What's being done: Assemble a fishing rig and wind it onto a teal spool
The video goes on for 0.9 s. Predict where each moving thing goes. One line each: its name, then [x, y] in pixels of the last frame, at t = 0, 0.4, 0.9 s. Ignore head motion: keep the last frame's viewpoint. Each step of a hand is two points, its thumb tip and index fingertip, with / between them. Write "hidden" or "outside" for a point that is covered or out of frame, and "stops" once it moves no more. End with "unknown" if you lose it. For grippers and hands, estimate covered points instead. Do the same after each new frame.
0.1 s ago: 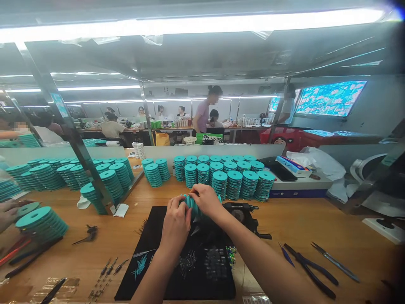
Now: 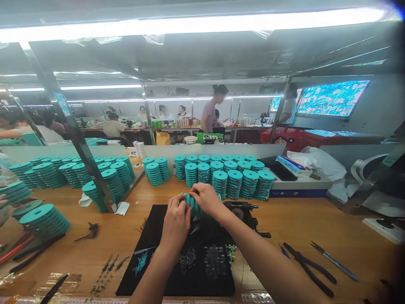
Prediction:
left hand: [189, 207]/[191, 213] [185, 218]/[181, 223] [181, 217]/[182, 213]

